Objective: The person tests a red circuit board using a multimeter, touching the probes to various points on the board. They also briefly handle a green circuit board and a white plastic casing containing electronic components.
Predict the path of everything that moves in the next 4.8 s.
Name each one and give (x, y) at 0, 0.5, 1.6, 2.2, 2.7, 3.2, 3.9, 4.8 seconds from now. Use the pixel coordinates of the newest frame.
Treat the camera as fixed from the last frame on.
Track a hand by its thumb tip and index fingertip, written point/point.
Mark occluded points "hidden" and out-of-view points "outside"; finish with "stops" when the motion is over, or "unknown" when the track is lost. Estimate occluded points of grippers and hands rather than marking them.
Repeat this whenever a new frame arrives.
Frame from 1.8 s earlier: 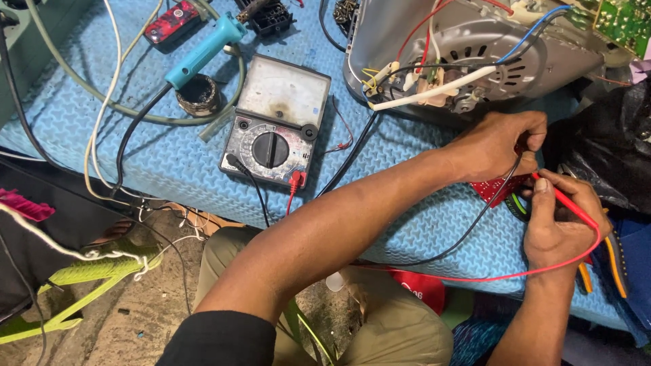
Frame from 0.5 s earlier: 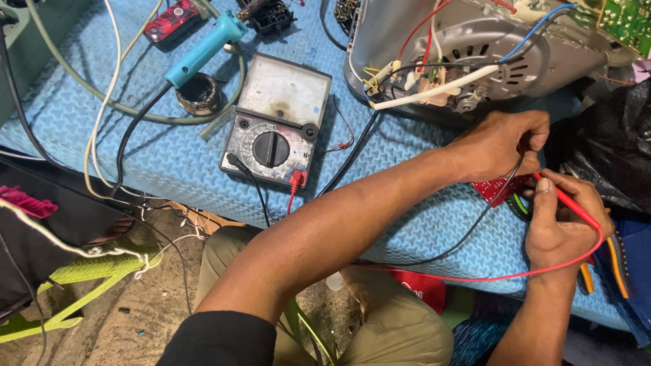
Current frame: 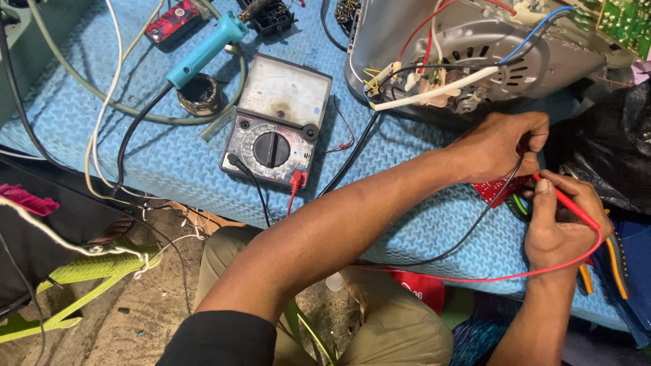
red multimeter probe: (568, 201) (567, 200) (568, 200) (616, 168) (579, 108) (558, 106) (548, 108) (540, 109)
black multimeter probe: (524, 149) (523, 148) (521, 149) (517, 146) (512, 147) (506, 145) (516, 147) (513, 149)
left hand: (530, 163)/(529, 149) (530, 161)/(529, 148) (529, 161)/(529, 148) (526, 157)/(529, 148) (522, 152)/(528, 145) (519, 152)/(525, 146) (528, 158)/(527, 147) (529, 162)/(525, 145)
right hand: (548, 181)/(546, 176) (548, 180)/(545, 175) (552, 180)/(549, 173) (600, 147)/(593, 141) (560, 91)/(550, 96) (534, 88)/(528, 92) (519, 109)/(522, 106) (515, 114)/(522, 115)

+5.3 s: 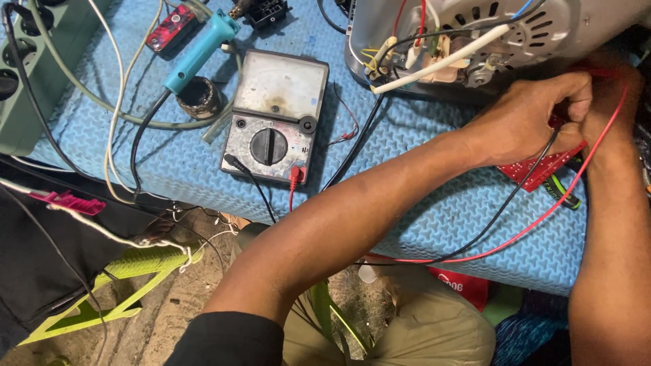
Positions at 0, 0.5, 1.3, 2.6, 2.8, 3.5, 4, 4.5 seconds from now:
right hand: (567, 75)/(580, 75) (560, 79)/(570, 77) (564, 89)/(574, 81) (563, 80)/(572, 79) (566, 79)/(578, 83) stops

